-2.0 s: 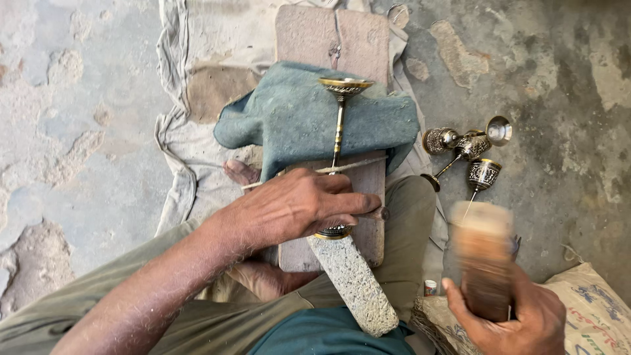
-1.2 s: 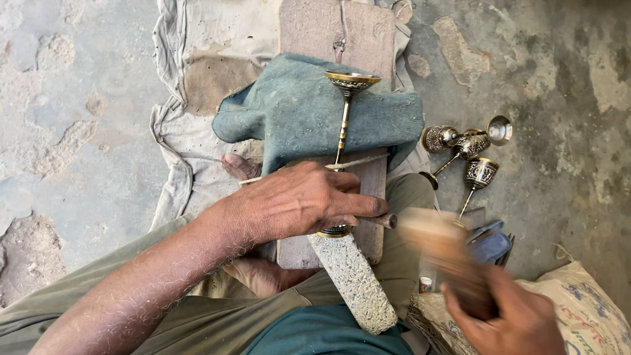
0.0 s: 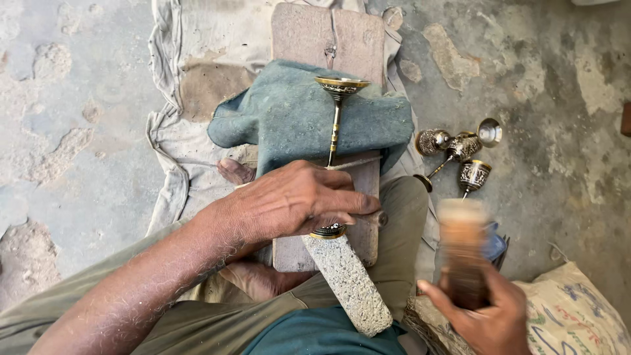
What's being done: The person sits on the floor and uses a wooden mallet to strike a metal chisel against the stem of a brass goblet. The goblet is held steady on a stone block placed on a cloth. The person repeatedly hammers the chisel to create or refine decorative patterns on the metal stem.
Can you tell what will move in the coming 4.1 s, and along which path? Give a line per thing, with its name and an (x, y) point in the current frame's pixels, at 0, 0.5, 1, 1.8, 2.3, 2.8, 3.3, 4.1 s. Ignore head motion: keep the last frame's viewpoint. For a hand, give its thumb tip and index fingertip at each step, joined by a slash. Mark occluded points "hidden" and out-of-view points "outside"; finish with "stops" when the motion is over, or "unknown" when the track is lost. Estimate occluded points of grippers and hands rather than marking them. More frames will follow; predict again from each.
wooden mallet stick: (463, 251) (509, 222) (527, 222) (445, 244) (487, 248) (465, 234) (466, 232) (462, 238)
small metal chisel: (371, 217) (369, 200) (380, 205) (374, 224) (373, 212) (369, 216) (367, 217) (371, 222)
left hand: (353, 222)/(382, 203) (356, 216)/(369, 190) (363, 224)/(378, 202) (356, 234)/(372, 217) (357, 230)/(370, 208) (353, 231)/(375, 207) (351, 230)/(374, 207) (350, 234)/(379, 213)
right hand: (434, 286)/(456, 270) (464, 248)/(473, 224) (447, 252)/(457, 233) (435, 266)/(452, 246) (428, 261)/(442, 246) (446, 262)/(462, 240) (443, 257)/(456, 233) (447, 258)/(457, 235)

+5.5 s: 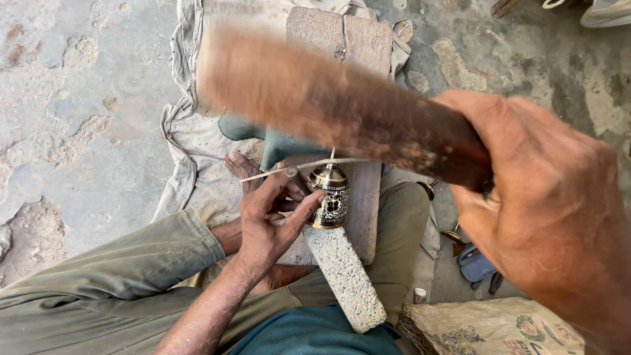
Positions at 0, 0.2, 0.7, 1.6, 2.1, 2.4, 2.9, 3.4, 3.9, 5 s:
wooden mallet stick: (355, 113) (340, 135) (434, 133) (386, 154) (391, 156) (348, 136) (393, 145) (362, 125) (396, 126) (500, 262)
small metal chisel: (299, 180) (298, 182) (286, 173) (295, 171) (300, 176) (298, 172) (301, 169) (297, 167) (299, 171) (376, 204)
left hand: (319, 198)/(301, 186) (318, 197)/(298, 193) (308, 189)/(297, 176) (319, 179)/(298, 180) (315, 177)/(299, 171) (316, 175)/(299, 167) (317, 173)/(301, 162) (318, 174)/(302, 157) (325, 177)/(310, 158) (357, 214)/(382, 202)
right hand: (458, 191)/(441, 129) (427, 152)/(413, 102) (422, 202)/(438, 173) (485, 185)/(449, 121) (456, 169)/(417, 114) (427, 146)/(388, 93) (444, 149)/(408, 98) (450, 154)/(421, 106) (462, 168)/(455, 115) (421, 255)/(437, 249)

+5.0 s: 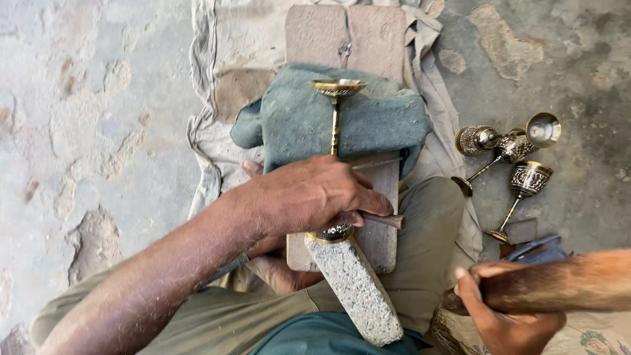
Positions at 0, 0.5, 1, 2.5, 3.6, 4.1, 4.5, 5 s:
wooden mallet stick: (547, 286) (500, 290) (516, 206) (454, 220) (511, 240) (447, 239) (534, 266) (451, 239)
small metal chisel: (383, 219) (324, 166) (364, 187) (378, 204) (382, 215) (383, 217) (388, 209) (387, 212)
left hand: (360, 231)/(391, 217) (335, 187)/(329, 164) (357, 210)/(371, 173) (365, 219)/(389, 193) (363, 222)/(398, 208) stops
right hand: (446, 270)/(467, 263) (397, 257)/(408, 247) (438, 255)/(454, 234) (452, 256)/(466, 234) (449, 260)/(465, 241) (451, 258)/(465, 242) (437, 260)/(452, 254) (431, 268)/(442, 262)

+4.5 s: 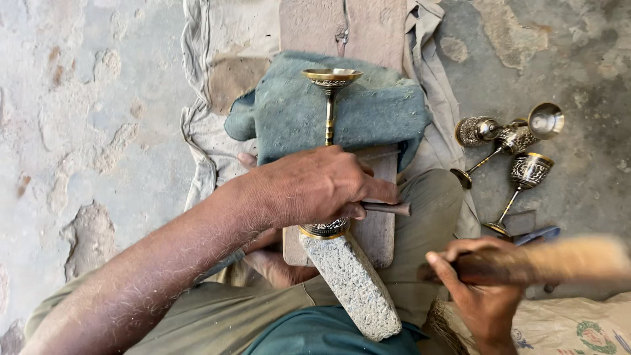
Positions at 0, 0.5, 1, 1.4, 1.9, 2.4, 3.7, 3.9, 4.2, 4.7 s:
wooden mallet stick: (532, 263) (450, 236) (515, 324) (562, 214) (457, 209) (451, 210) (474, 225) (453, 234) (460, 236) outside
small metal chisel: (385, 208) (385, 211) (343, 186) (314, 195) (331, 206) (337, 209) (344, 222) (338, 223) (345, 224) (349, 228)
left hand: (368, 223)/(403, 203) (364, 225)/(401, 208) (335, 221)/(345, 188) (319, 223)/(309, 197) (327, 231)/(330, 194) (327, 233)/(337, 196) (330, 237)/(354, 208) (330, 237)/(353, 210) (332, 237)/(356, 212) (331, 243)/(358, 222)
right hand: (436, 257)/(450, 252) (430, 265)/(441, 259) (434, 272)/(453, 268) (456, 262)/(466, 253) (501, 259)/(503, 217) (507, 258)/(512, 219) (489, 263)/(503, 244) (491, 268)/(510, 240) (488, 274)/(508, 244) (492, 270)/(523, 255)

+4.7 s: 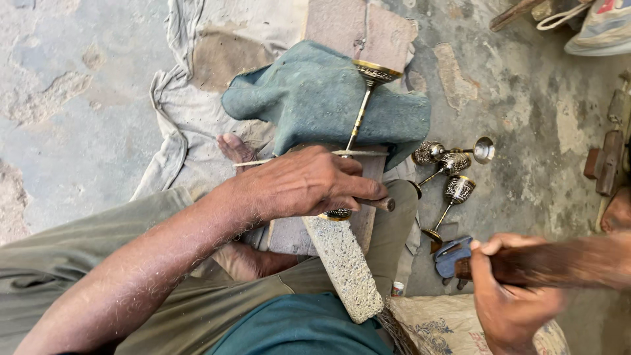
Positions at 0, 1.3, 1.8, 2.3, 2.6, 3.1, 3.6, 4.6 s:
wooden mallet stick: (557, 263) (488, 263) (524, 177) (432, 184) (416, 184) (399, 168) (420, 180) (438, 161)
small metal chisel: (378, 203) (361, 199) (307, 173) (309, 178) (312, 182) (314, 180) (321, 182) (329, 177)
left hand: (360, 217)/(386, 199) (353, 207)/(371, 189) (326, 191)/(309, 172) (326, 188)/(311, 166) (326, 188)/(310, 170) (328, 192)/(313, 168) (332, 196)/(321, 173) (333, 201)/(329, 171)
right hand: (464, 248)/(488, 234) (442, 250)/(466, 247) (434, 238)/(443, 229) (515, 226)/(500, 161) (495, 225)/(479, 151) (493, 224)/(475, 146) (485, 217)/(471, 150) (490, 219)/(490, 157)

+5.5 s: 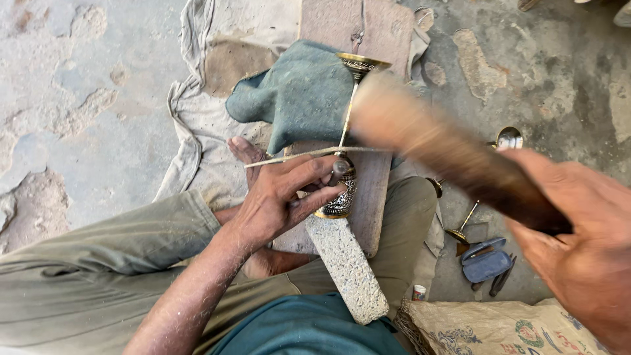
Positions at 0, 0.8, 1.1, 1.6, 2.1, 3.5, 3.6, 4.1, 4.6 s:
wooden mallet stick: (458, 158) (557, 186) (440, 134) (375, 105) (395, 142) (382, 126) (379, 110) (384, 131) (374, 118)
small metal chisel: (337, 172) (297, 158) (290, 159) (302, 161) (311, 167) (312, 159) (313, 156) (315, 161) (309, 165)
left hand: (337, 198)/(334, 170) (313, 180)/(301, 153) (316, 176)/(294, 171) (323, 177)/(305, 155) (326, 180)/(308, 152) (325, 177)/(315, 151) (326, 177)/(316, 156) (326, 178)/(316, 150) (326, 182)/(309, 164)
right hand: (498, 205)/(497, 151) (511, 201)/(542, 144) (501, 185)/(501, 120) (472, 159)/(450, 90) (461, 180)/(430, 93) (449, 170)/(425, 92) (446, 173)/(425, 97) (448, 170)/(430, 103) (445, 162)/(428, 90)

